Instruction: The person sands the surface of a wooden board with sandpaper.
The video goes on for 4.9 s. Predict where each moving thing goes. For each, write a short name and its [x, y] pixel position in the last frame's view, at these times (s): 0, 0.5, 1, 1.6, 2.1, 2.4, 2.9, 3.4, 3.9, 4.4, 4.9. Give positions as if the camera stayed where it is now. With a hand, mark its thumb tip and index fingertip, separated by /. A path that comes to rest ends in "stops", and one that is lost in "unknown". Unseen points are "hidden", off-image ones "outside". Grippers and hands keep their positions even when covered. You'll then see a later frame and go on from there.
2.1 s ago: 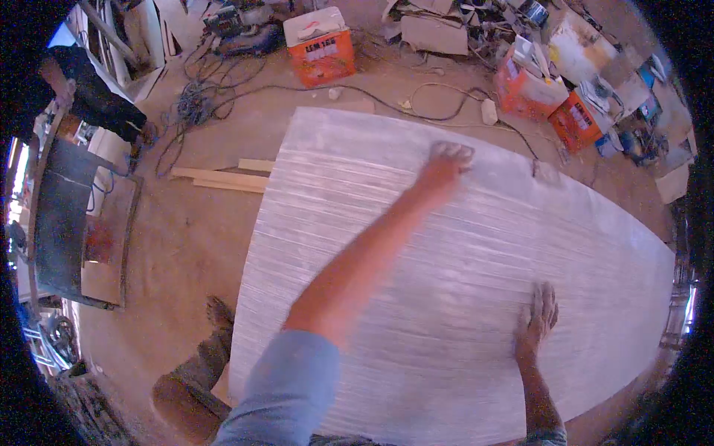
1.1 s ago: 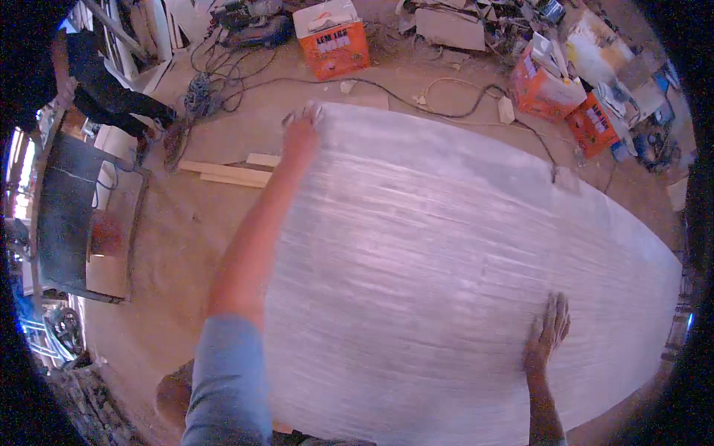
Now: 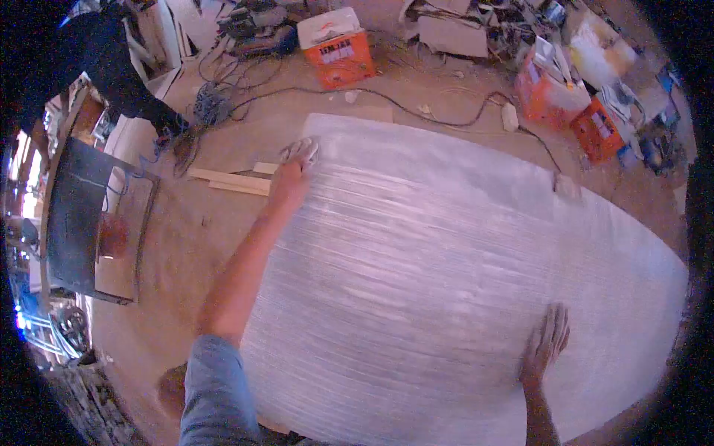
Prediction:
dusty piece of sandpaper: [302, 152] [338, 167] [488, 203] [553, 208] [478, 346] [266, 335] [248, 392] [254, 388] [241, 384] [247, 373] outside
left hand: [323, 172]/[329, 160] [338, 189]/[342, 172] [493, 223]/[504, 205] [558, 232]/[570, 213] [477, 367]/[494, 349] [287, 352]/[285, 331] [263, 400]/[250, 382] [278, 404]/[270, 386] [247, 394]/[249, 381] [243, 380]/[255, 381] outside
right hand: [538, 329]/[552, 308] [538, 330]/[552, 309] [537, 329]/[552, 308] [546, 331]/[562, 308] [542, 336]/[558, 316] [541, 327]/[557, 307] [541, 317]/[556, 297] [546, 318]/[559, 300] [475, 367]/[486, 357] [391, 356]/[403, 338] [396, 371]/[408, 353]

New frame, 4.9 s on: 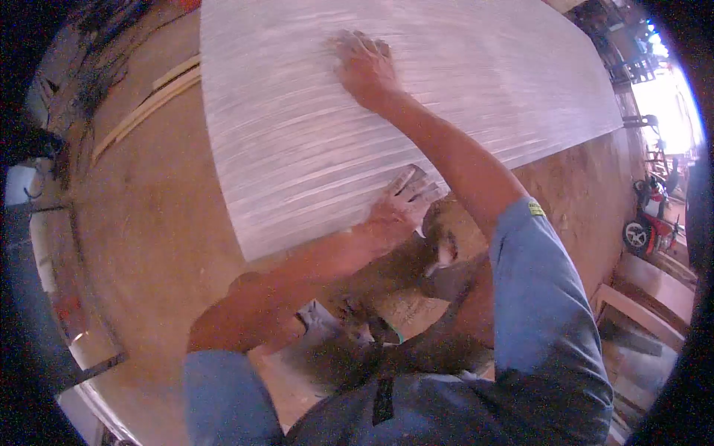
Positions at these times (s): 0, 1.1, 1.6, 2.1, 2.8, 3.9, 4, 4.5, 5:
dusty piece of sandpaper: [417, 190] [337, 238] [432, 193] [355, 266] [389, 249] [505, 135] [493, 154] [471, 210] [536, 161]
left hand: [413, 224]/[429, 200] [337, 262]/[370, 233] [424, 208]/[456, 194] [340, 256]/[330, 237] [400, 220]/[382, 195] [498, 122]/[489, 120] [482, 130]/[473, 124] [447, 196]/[442, 191] [324, 149]/[303, 110]
right hand: [339, 65]/[335, 42] [534, 102]/[540, 89] [526, 108]/[530, 95] [526, 104]/[532, 92] [526, 105]/[531, 93] [517, 129]/[502, 119] [520, 151]/[494, 145] [502, 217]/[485, 189] [538, 169]/[524, 145]

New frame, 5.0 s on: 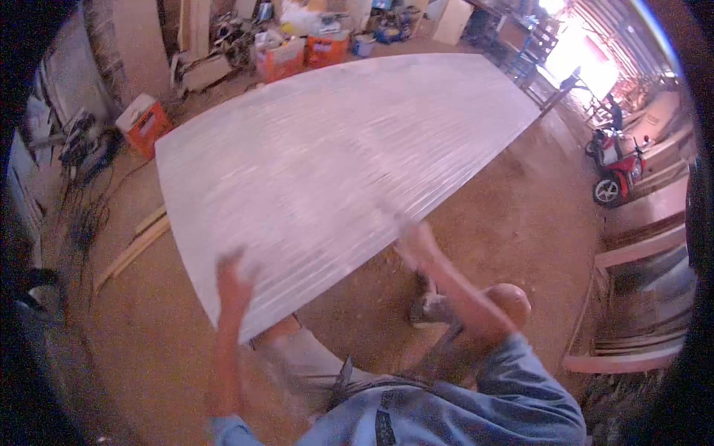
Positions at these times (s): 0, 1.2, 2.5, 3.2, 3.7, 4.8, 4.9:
dusty piece of sandpaper: [395, 222] [376, 253] [410, 203] [298, 224] [445, 147] [456, 178] [491, 149]
right hand: [396, 227]/[383, 215] [366, 268]/[361, 256] [396, 218]/[396, 203] [302, 244]/[292, 222] [426, 159]/[428, 142] [456, 188]/[450, 174] [485, 155]/[484, 146]

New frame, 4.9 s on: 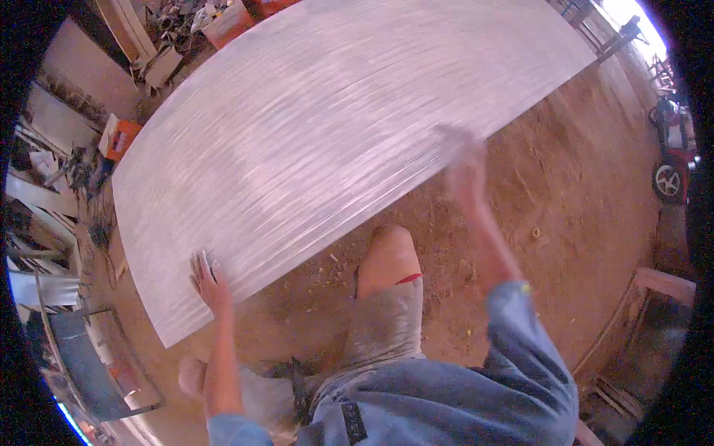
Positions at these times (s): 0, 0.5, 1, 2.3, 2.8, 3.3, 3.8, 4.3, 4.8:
dusty piece of sandpaper: [457, 143] [328, 209] [281, 217] [247, 196] [289, 128] [355, 76] [290, 113] [202, 183] [167, 201]
left hand: [214, 265]/[200, 254] [209, 265]/[194, 251] [207, 273]/[198, 249] [179, 241]/[168, 227] [173, 242]/[162, 228] unknown
right hand: [443, 156]/[443, 137] [349, 216]/[335, 197] [295, 222]/[285, 199] [267, 202]/[254, 185] [294, 145]/[284, 125] [337, 95]/[325, 85] [287, 130]/[281, 121] [212, 194]/[201, 182] [181, 206]/[171, 191]

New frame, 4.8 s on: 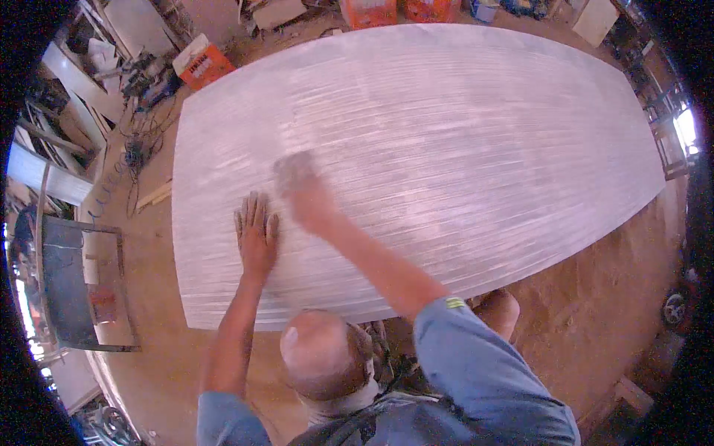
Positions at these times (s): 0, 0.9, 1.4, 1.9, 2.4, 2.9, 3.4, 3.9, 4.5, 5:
dusty piece of sandpaper: [295, 169] [471, 134] [367, 125] [222, 172] [219, 169] [234, 182] [217, 181] [223, 174] [212, 190] [287, 148]
left hand: [273, 218]/[260, 196] [239, 218]/[223, 203] [229, 193]/[213, 183] [221, 205]/[206, 195] [216, 205]/[201, 200] [204, 227]/[189, 232] [205, 226]/[191, 233] [212, 222]/[194, 227] stops
right hand: [314, 185]/[305, 161] [466, 156]/[468, 139] [370, 150]/[365, 142] [233, 194]/[221, 178] [229, 183]/[214, 176] [246, 193]/[229, 191] [227, 197]/[210, 190] [229, 189]/[215, 184] [218, 204]/[205, 200] [290, 163]/[269, 159]

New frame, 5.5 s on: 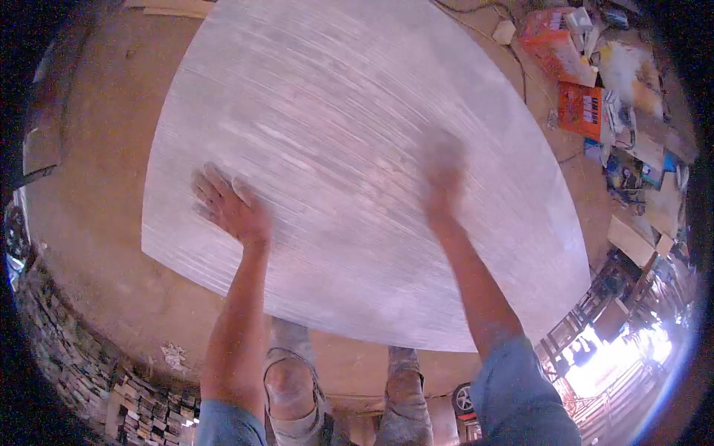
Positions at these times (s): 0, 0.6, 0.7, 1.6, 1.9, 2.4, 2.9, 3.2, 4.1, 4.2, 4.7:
dusty piece of sandpaper: [442, 151] [453, 122] [510, 179] [417, 78] [480, 134] [345, 0] [456, 64] [554, 161] [557, 184] [524, 143] [558, 196]
left hand: [241, 177]/[207, 166] [246, 177]/[212, 165] [245, 177]/[212, 165] [240, 181]/[208, 168] [241, 182]/[209, 169] [241, 184]/[208, 170] [240, 185]/[209, 172] [233, 190]/[205, 175] [426, 175]/[405, 148] unknown
right hand: [420, 166]/[420, 138] [444, 146]/[435, 118] [488, 188]/[493, 163] [405, 112]/[405, 75] [465, 154]/[469, 127] [364, 27]/outside [450, 73]/[460, 53] [533, 167]/[542, 152] [528, 188]/[533, 176] [514, 163]/[517, 146] [542, 204]/[551, 194]

